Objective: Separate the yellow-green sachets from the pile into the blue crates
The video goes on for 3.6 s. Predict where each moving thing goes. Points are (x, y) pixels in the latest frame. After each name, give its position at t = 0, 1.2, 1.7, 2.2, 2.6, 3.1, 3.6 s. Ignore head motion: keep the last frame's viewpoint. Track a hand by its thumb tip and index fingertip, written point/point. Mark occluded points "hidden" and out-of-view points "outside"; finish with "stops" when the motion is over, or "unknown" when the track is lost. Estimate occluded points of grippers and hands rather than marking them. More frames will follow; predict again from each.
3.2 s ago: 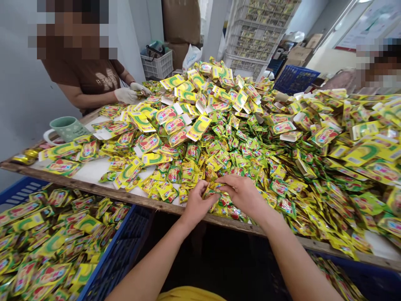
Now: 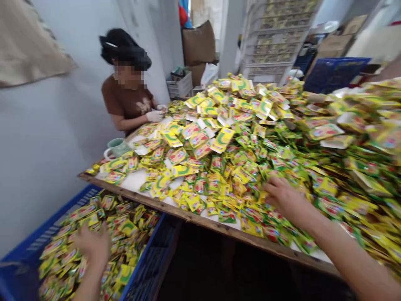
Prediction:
small yellow-green carton: hidden (242, 209) (234, 212) (231, 215) (231, 215) (230, 208) (235, 212)
bunch of yellow-green sachets: hidden (279, 178) (243, 201) (232, 205) (232, 203) hidden hidden
left hand: (117, 202)/(108, 199) (244, 212)/(242, 205) (236, 211)/(234, 210) (242, 219)/(239, 213) (238, 215)/(235, 214) (238, 216)/(237, 206) (233, 211)/(237, 207)
right hand: (266, 196)/(259, 195) (275, 190)/(275, 182) (251, 206)/(241, 202) (240, 212)/(234, 208) (238, 204)/(233, 203) (236, 206)/(234, 211) (242, 209)/(246, 203)

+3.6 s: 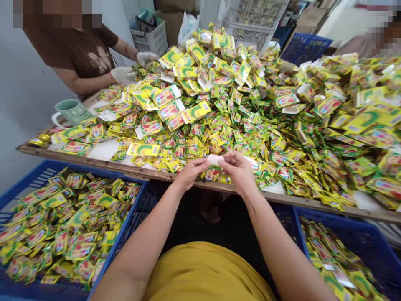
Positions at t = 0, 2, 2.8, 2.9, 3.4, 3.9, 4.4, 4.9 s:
small yellow-green carton: hidden (230, 157) (207, 161) (209, 163) (213, 163) stops
bunch of yellow-green sachets: hidden hidden (265, 160) (272, 155) (246, 150) (227, 151) (215, 153) hidden
right hand: (220, 162)/(223, 158) (230, 172)/(241, 159) (270, 161)/(267, 161) (272, 156)/(268, 156) (250, 157)/(240, 146) (229, 153)/(230, 147) (225, 163)/(215, 161) (221, 163)/(217, 163)

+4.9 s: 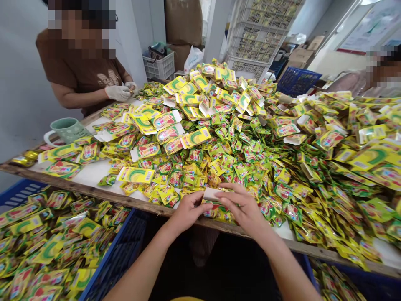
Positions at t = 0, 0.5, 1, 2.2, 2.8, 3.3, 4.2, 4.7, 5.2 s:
small yellow-green carton: (212, 202) (212, 207) (208, 201) (206, 209) (208, 208) (32, 270) hidden hidden hidden
small yellow-green carton: (136, 175) (136, 175) (136, 175) (136, 175) (136, 175) (136, 175) (132, 173) (202, 199) (209, 197)
bunch of yellow-green sachets: hidden hidden hidden hidden hidden (226, 195) (236, 217) (229, 195) (219, 192)
left hand: (212, 203)/(215, 198) (211, 206)/(213, 196) (208, 192)/(209, 184) (204, 214)/(220, 209) (205, 214)/(216, 205) (43, 257)/(39, 250) (147, 176)/(139, 167) (205, 194)/(203, 188) (221, 202)/(216, 196)
right hand: (218, 201)/(214, 200) (216, 203)/(216, 200) (213, 193)/(212, 191) (250, 194)/(258, 193) (236, 204)/(231, 201) (235, 209)/(223, 209) (238, 219)/(233, 212) (225, 191)/(222, 189) (219, 191)/(219, 193)

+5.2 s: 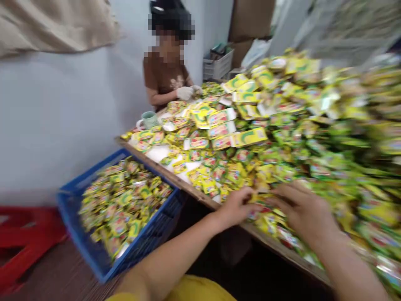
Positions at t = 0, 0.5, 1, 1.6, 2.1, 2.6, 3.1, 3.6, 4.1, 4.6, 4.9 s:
small yellow-green carton: (257, 201) (263, 205) (269, 210) (269, 211) (264, 210) hidden hidden hidden hidden hidden hidden
small yellow-green carton: (249, 137) (249, 137) (249, 137) (249, 137) (249, 137) (249, 137) (249, 137) (249, 137) (252, 135) (262, 196) (261, 203)
bunch of yellow-green sachets: hidden hidden hidden hidden hidden (323, 225) (303, 226) (304, 222) (330, 238) (315, 222) (283, 196)
left hand: (271, 211)/(265, 203) (269, 215)/(266, 205) (264, 206)/(267, 204) (263, 204)/(268, 202) (260, 216)/(274, 209) unknown
right hand: (272, 197)/(270, 200) (268, 209)/(262, 207) (270, 211)/(271, 208) (268, 206)/(267, 204) (320, 205)/(322, 194) (328, 228)/(331, 224) (299, 236)/(307, 233) (307, 225)/(301, 212) (329, 238)/(327, 243) (313, 220)/(308, 219) (282, 199)/(282, 193)

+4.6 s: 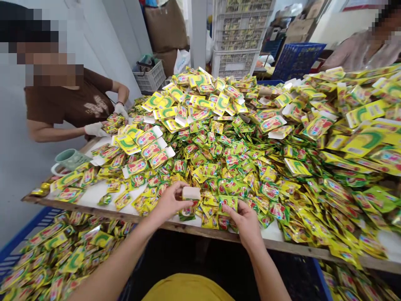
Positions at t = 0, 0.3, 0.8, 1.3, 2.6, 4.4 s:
small yellow-green carton: (190, 201) (191, 208) (187, 211) (186, 207) (183, 207) hidden
bunch of yellow-green sachets: (228, 204) (201, 196) (192, 202) hidden hidden hidden
left hand: (195, 203)/(191, 192) (199, 208)/(198, 202) (192, 212)/(194, 206) (183, 205)/(190, 203) (184, 203)/(185, 202) (240, 193)/(244, 200)
right hand: (225, 205)/(226, 203) (200, 199)/(200, 194) (199, 204)/(190, 203) (193, 204)/(194, 201) (187, 203)/(184, 202) (246, 204)/(246, 200)

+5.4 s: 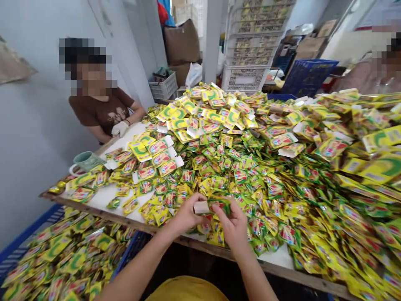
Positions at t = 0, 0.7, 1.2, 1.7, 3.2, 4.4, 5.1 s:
small yellow-green carton: (202, 214) (205, 220) (198, 224) (201, 221) (200, 225) hidden hidden
bunch of yellow-green sachets: (219, 206) (212, 216) (201, 216) hidden hidden hidden hidden
left hand: (211, 222)/(207, 205) (215, 227)/(213, 208) (203, 227)/(204, 223) (202, 223)/(205, 218) (199, 223)/(202, 219) unknown
right hand: (217, 206)/(217, 202) (218, 218)/(212, 217) (205, 217)/(202, 217) (200, 221)/(199, 224) (205, 219)/(203, 218) (242, 207)/(245, 207) (245, 206)/(239, 202)

